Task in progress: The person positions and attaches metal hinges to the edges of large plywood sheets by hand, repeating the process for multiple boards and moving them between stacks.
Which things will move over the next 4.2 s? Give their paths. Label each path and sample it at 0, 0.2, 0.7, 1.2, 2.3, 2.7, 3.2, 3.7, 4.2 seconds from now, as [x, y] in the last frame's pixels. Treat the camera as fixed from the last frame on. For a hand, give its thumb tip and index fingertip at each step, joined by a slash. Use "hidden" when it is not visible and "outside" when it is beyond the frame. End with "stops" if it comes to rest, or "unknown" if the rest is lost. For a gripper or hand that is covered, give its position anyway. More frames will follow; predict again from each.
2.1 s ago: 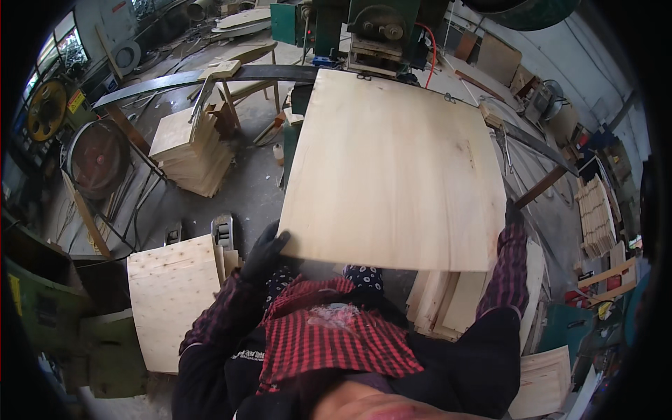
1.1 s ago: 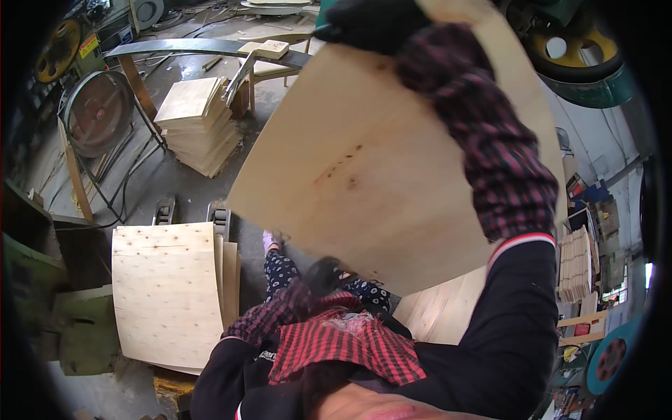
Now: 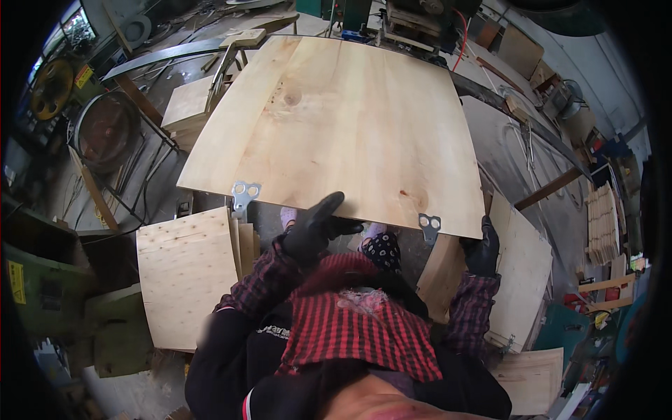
plywood sheet with large knot and metal hinges: [341, 126] [333, 122] [348, 124] [414, 145] [447, 148] [452, 222] [520, 293] [514, 267] [514, 267]
left hand: [333, 206]/[345, 196] [317, 196]/[329, 192] [226, 200]/[220, 179] [270, 181]/[271, 162] [342, 174]/[338, 158] [325, 215]/[342, 206] [468, 284]/[466, 284] [266, 232]/[255, 228] [250, 285]/[231, 282]
right hand: [488, 218]/[476, 213] [480, 211]/[468, 201] [481, 207]/[469, 200] [531, 250]/[523, 239] [495, 220]/[479, 206] [480, 290]/[477, 275] [517, 361]/[520, 349] [423, 316]/[429, 309] [441, 236]/[440, 238]

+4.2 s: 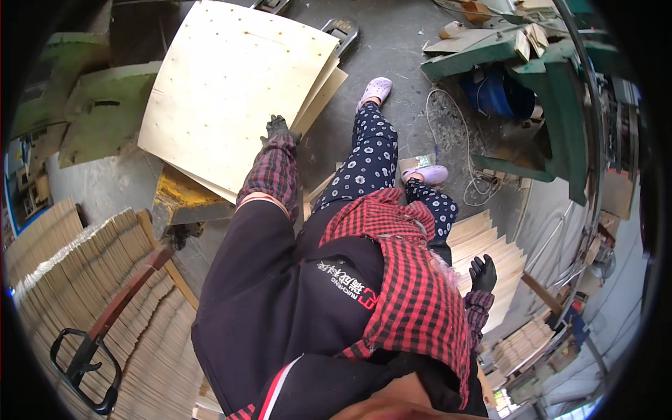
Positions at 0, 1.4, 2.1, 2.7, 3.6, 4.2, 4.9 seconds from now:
plywood sheet with small knots and metal hinges: [233, 94] [369, 194] [573, 347] [603, 349] [613, 327] [586, 309] [592, 339]
left hand: [299, 133]/[278, 115] [247, 214]/[248, 198] [420, 208]/[425, 191] [510, 196]/[513, 171] [434, 40]/outside [533, 195]/[533, 161] [528, 228]/[556, 211]
right hand: [489, 259]/[484, 255] [405, 67]/[415, 65] [516, 306]/[510, 296] [524, 296]/[527, 281] [529, 287]/[534, 272] [508, 338]/[515, 326] [526, 298]/[530, 283]

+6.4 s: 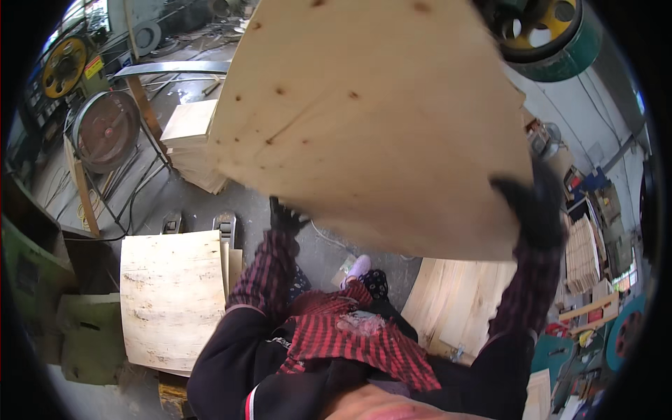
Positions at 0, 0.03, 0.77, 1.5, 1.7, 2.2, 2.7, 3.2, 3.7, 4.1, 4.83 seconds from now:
plywood sheet with small knots and metal hinges: [378, 126] [366, 129] [344, 175] [342, 165] [346, 165] [355, 168] [418, 188] [422, 187] [428, 184] [421, 209] [512, 271]
left hand: [272, 191]/[291, 189] [272, 203]/[293, 201] [317, 239]/[331, 240] [294, 208]/[307, 207] [264, 213]/[285, 213] [229, 199]/[216, 169] [332, 210]/[329, 196] [347, 206]/[341, 194] [336, 201]/[343, 191] [332, 199]/[334, 188] [440, 260]/[445, 252]
right hand: [491, 182]/[503, 164] [480, 158]/[488, 137] [466, 231]/[479, 220] [466, 239]/[456, 235] [466, 240]/[457, 234] [479, 250]/[470, 242] [518, 278]/[514, 269] [513, 271]/[505, 258] [474, 242]/[462, 232] [471, 261]/[467, 251] [524, 333]/[521, 327]

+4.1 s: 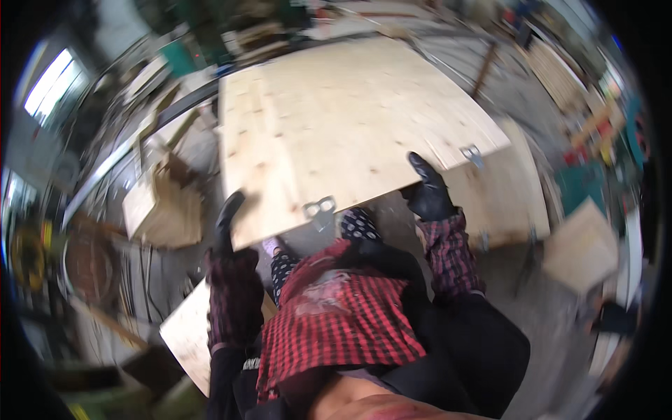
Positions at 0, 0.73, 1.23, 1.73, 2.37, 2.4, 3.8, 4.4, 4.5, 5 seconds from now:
plywood sheet with small knots and metal hinges: [346, 131] [486, 130] [411, 108] stops
plywood sheet with dark streaks and metal hinges: [189, 336] [189, 336] [189, 336] [189, 336] [189, 336] [189, 336] [165, 326] [145, 315] [156, 320] [169, 343]
left hand: [232, 199]/[235, 185] [388, 170]/[392, 157] [228, 275]/[219, 282] [252, 296]/[240, 306] [307, 312]/[305, 320] [305, 315]/[305, 325] [281, 320]/[288, 319] [243, 322]/[246, 313] [221, 328]/[225, 319] [177, 376]/[178, 381]
right hand: [413, 156]/[403, 147] [536, 188]/[530, 181] [436, 223]/[433, 225] [387, 172]/[388, 175] [362, 158]/[365, 160] [363, 158]/[366, 161] [362, 159]/[364, 162] [273, 179]/[266, 179] [249, 194]/[241, 196] [249, 211]/[245, 209]

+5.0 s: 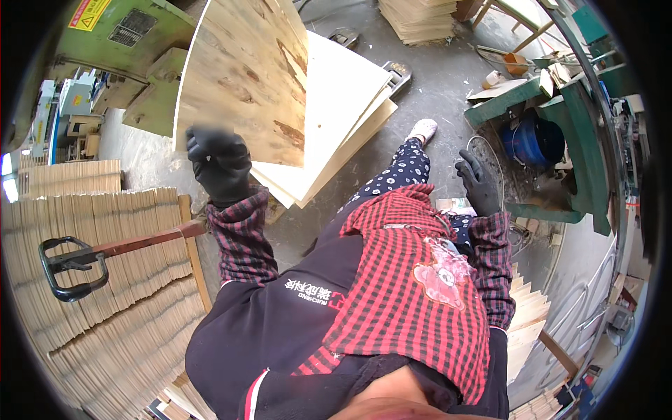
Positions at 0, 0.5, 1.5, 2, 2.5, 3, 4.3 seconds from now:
plywood sheet with dark streaks and metal hinges: [247, 79] [331, 96] [463, 212] [542, 265] [576, 176] [581, 167] [592, 223]
left hand: [197, 132]/[190, 137] [326, 163]/[336, 190] [317, 177]/[331, 165] [384, 160]/[409, 160] [415, 42]/[460, 59] [457, 25]/[471, 34] [496, 76]/[498, 67]
right hand: [462, 166]/[462, 155] [472, 83]/[440, 88] [493, 266]/[480, 242] [488, 339]/[501, 324] [540, 267]/[535, 242] [548, 291]/[545, 273] [535, 329]/[540, 314]

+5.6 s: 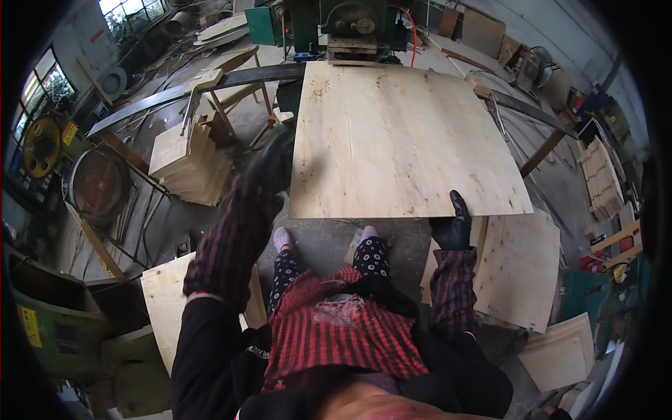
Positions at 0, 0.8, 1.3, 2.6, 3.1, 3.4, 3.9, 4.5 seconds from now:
plywood sheet with dark streaks and metal hinges: [404, 139] [424, 89] [288, 119] [298, 147] [303, 144] [331, 153] [391, 146] [391, 146]
left hand: [286, 134]/[310, 134] [230, 141]/[230, 133] [267, 227]/[295, 209] [284, 230]/[274, 208] [158, 228]/[162, 212] [215, 221]/[204, 194] [300, 207]/[288, 180] [301, 210]/[292, 179]
right hand: [457, 194]/[446, 186] [534, 222]/[551, 199] [317, 2]/outside [439, 212]/[428, 208] [437, 209]/[427, 204] [487, 221]/[477, 212] [520, 226]/[512, 216] [463, 208]/[446, 198]

